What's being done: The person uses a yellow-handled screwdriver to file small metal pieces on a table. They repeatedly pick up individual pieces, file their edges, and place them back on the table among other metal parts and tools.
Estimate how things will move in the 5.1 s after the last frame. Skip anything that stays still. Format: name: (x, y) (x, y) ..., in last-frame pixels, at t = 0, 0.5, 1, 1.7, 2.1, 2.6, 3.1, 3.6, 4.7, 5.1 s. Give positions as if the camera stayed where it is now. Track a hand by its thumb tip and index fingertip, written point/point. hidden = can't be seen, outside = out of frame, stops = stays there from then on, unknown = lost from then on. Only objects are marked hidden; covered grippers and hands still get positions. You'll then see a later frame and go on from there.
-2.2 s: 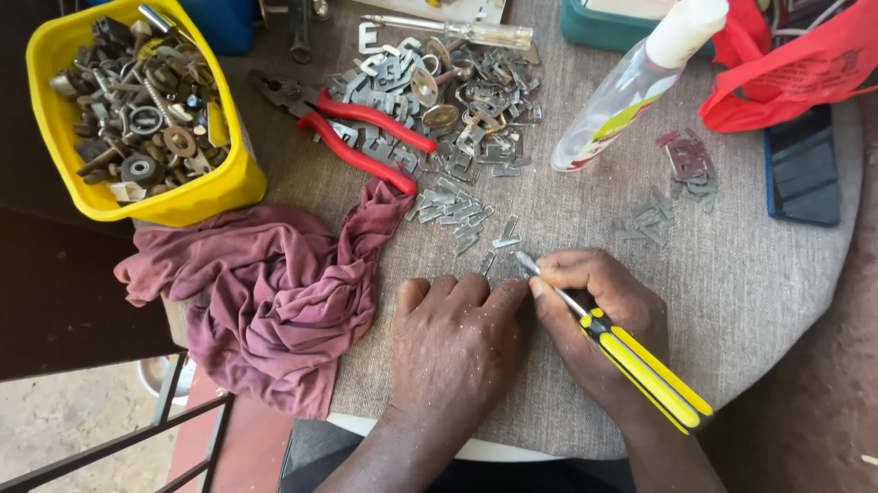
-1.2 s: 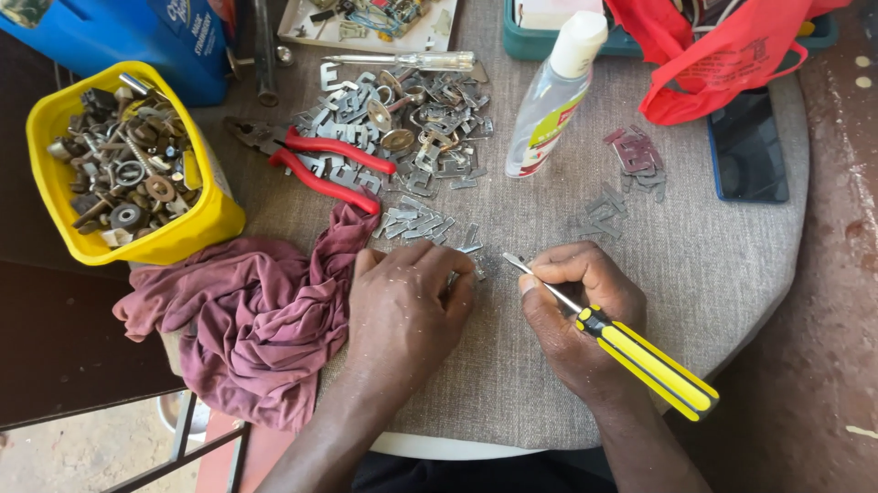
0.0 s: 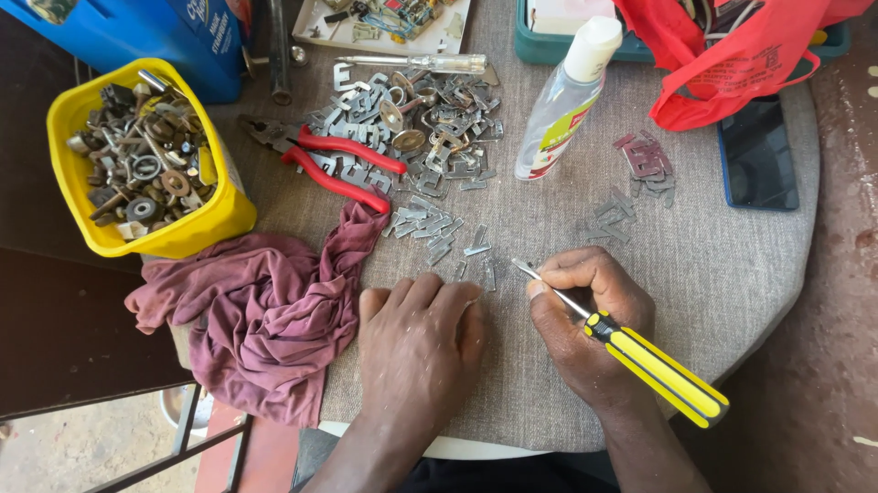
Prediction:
yellow and black screwdriver: (616, 338) (578, 345) (572, 338) (567, 332) (568, 330) (566, 327) (565, 327) (570, 339) (581, 358) (570, 355)
left hand: (474, 304)/(475, 302) (479, 315)/(474, 290) (481, 319)/(476, 292) (481, 316)/(478, 296) (473, 314)/(471, 300) (478, 307)/(470, 304) (469, 313)/(469, 302) (471, 315)/(476, 288) (467, 277)/(484, 272) (468, 288)/(485, 273)
right hand: (533, 285)/(546, 286) (508, 301)/(515, 300) (503, 293)/(510, 290) (499, 287)/(506, 287) (501, 286)/(509, 282) (499, 283)/(506, 281) (496, 281)/(503, 281) (500, 297)/(506, 292) (506, 313)/(515, 312) (502, 308)/(509, 308)

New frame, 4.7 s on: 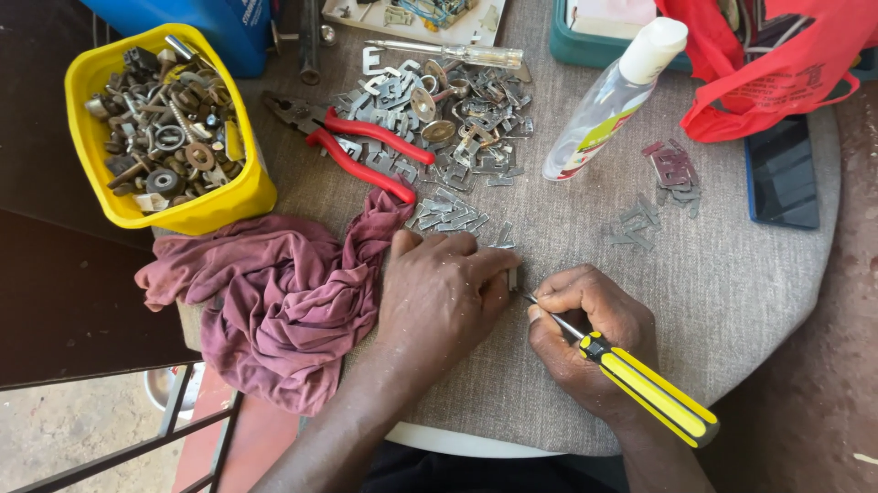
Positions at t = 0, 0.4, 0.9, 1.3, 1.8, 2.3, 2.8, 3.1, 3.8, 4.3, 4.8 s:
yellow and black screwdriver: (612, 360) (600, 357) (600, 362) (605, 361) (647, 354) (591, 359) (673, 376) (676, 377) (684, 380) (746, 400) (674, 381)
small flat metal strip: (513, 278) (516, 281) (512, 280) (513, 277) (505, 275) (498, 285) (490, 294) (485, 300) hidden hidden (585, 224)
left hand: (498, 272)/(514, 268) (497, 283)/(515, 270) (504, 280)/(508, 268) (490, 279)/(506, 265) (512, 283)/(502, 267) (481, 269)/(504, 231) (502, 299)/(499, 299) (496, 268)/(505, 244) (525, 286)/(532, 262) (576, 254)/(644, 179) (479, 256)/(479, 238)
right hand: (535, 310)/(546, 311) (532, 305)/(541, 305) (531, 309)/(543, 311) (538, 311)/(545, 309) (572, 282)/(584, 287) (536, 296)/(550, 295) (601, 290)/(622, 298) (605, 289)/(626, 298) (614, 287)/(632, 296) (694, 295)/(708, 310) (601, 293)/(621, 300)

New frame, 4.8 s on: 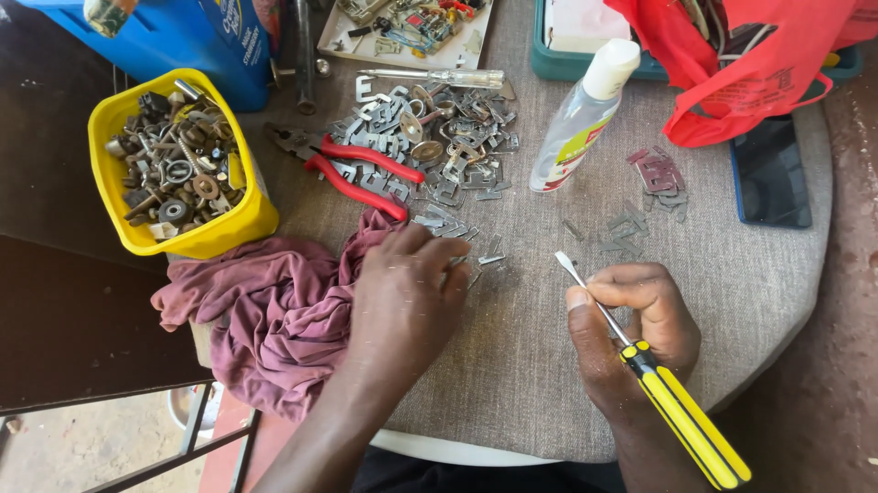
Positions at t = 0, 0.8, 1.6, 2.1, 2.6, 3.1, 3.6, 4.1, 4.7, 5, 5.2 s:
yellow and black screwdriver: (649, 373) (640, 369) (642, 364) (622, 364) (597, 379) (591, 376) (595, 369) (598, 363) (590, 358) stops
small flat metal strip: (491, 259) (503, 298) (503, 291) (502, 287) stops
left hand: (465, 262)/(465, 246) (484, 289)/(490, 299) (490, 270)/(501, 250) (491, 285)/(485, 299) (501, 321)/(494, 298) (493, 334)/(504, 296) (495, 332)/(500, 295) (489, 329)/(500, 292) stops
right hand: (577, 292)/(596, 297) (563, 297)/(578, 305) (564, 296)/(576, 300) (547, 303)/(560, 306) (528, 321)/(540, 325) (526, 317)/(535, 321) (525, 315)/(533, 317) (525, 312)/(533, 315) (521, 308)/(528, 308) stops

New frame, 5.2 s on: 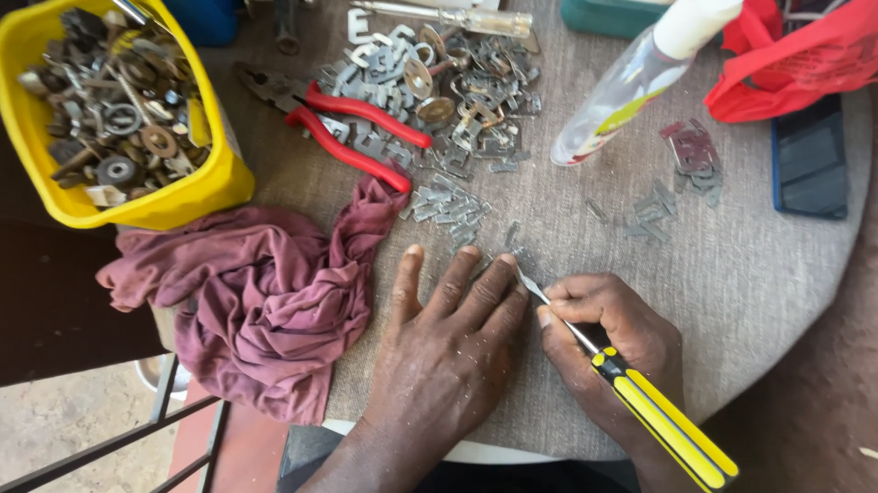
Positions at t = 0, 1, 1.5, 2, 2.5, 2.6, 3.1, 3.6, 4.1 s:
yellow and black screwdriver: (624, 379) (625, 377) (628, 377) (624, 376) (619, 361) (623, 366) (624, 373) (622, 367) (618, 360)

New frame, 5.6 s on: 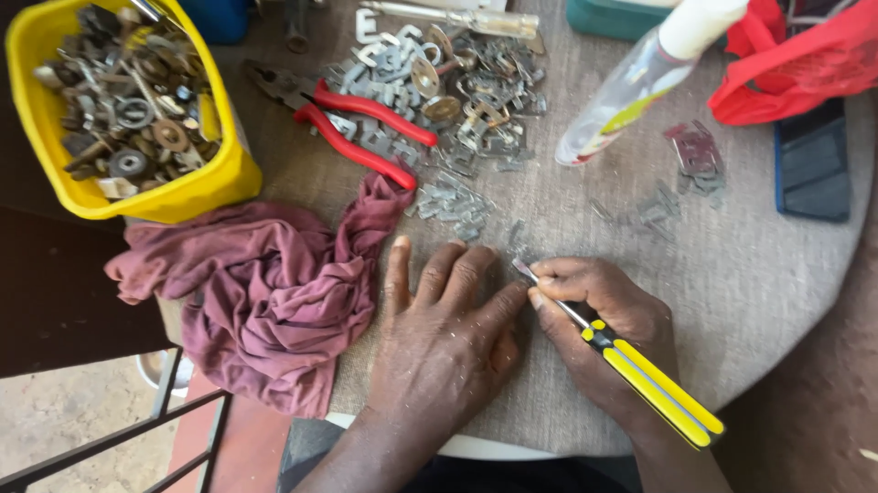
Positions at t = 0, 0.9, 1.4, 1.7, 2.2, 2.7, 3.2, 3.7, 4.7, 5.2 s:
yellow and black screwdriver: (613, 351) (617, 347) (622, 350) (625, 357) (618, 356) (684, 362) (703, 375) (684, 365) (647, 368) (630, 371)
left hand: (505, 327)/(520, 289) (506, 322)/(519, 289) (513, 325)/(524, 291) (509, 319)/(521, 289) (507, 324)/(522, 291) (514, 312)/(518, 306) (529, 275)/(502, 278) (523, 303)/(511, 309) (531, 333)/(530, 296) (533, 332)/(530, 297)
right hand: (538, 296)/(540, 293) (538, 296)/(539, 290) (543, 295)/(545, 292) (543, 298)/(550, 297) (543, 296)/(545, 296) (591, 279)/(607, 282) (615, 288)/(628, 294) (599, 292)/(611, 295) (563, 310)/(571, 304) (557, 310)/(563, 307)

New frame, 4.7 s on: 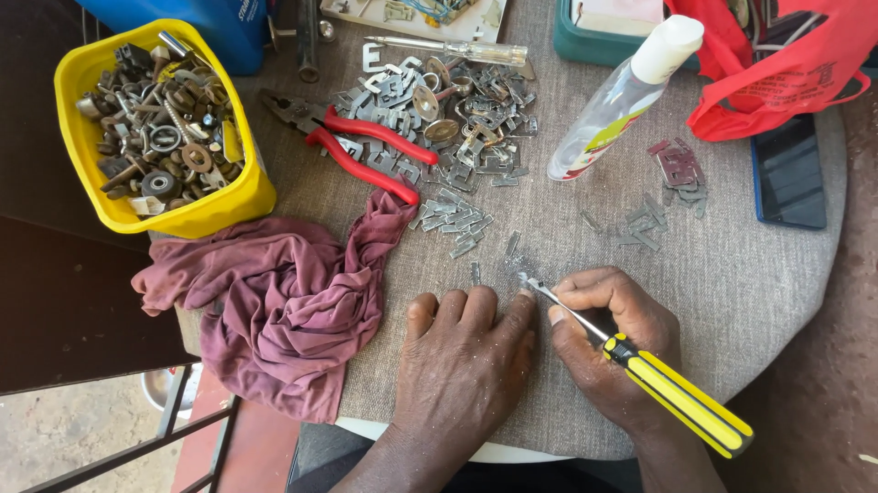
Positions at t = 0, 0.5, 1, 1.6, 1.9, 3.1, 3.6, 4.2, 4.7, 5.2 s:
yellow and black screwdriver: (635, 362) (619, 364) (623, 361) (618, 355) (617, 360) (613, 359) (620, 365) (618, 360) (619, 366) (626, 370)

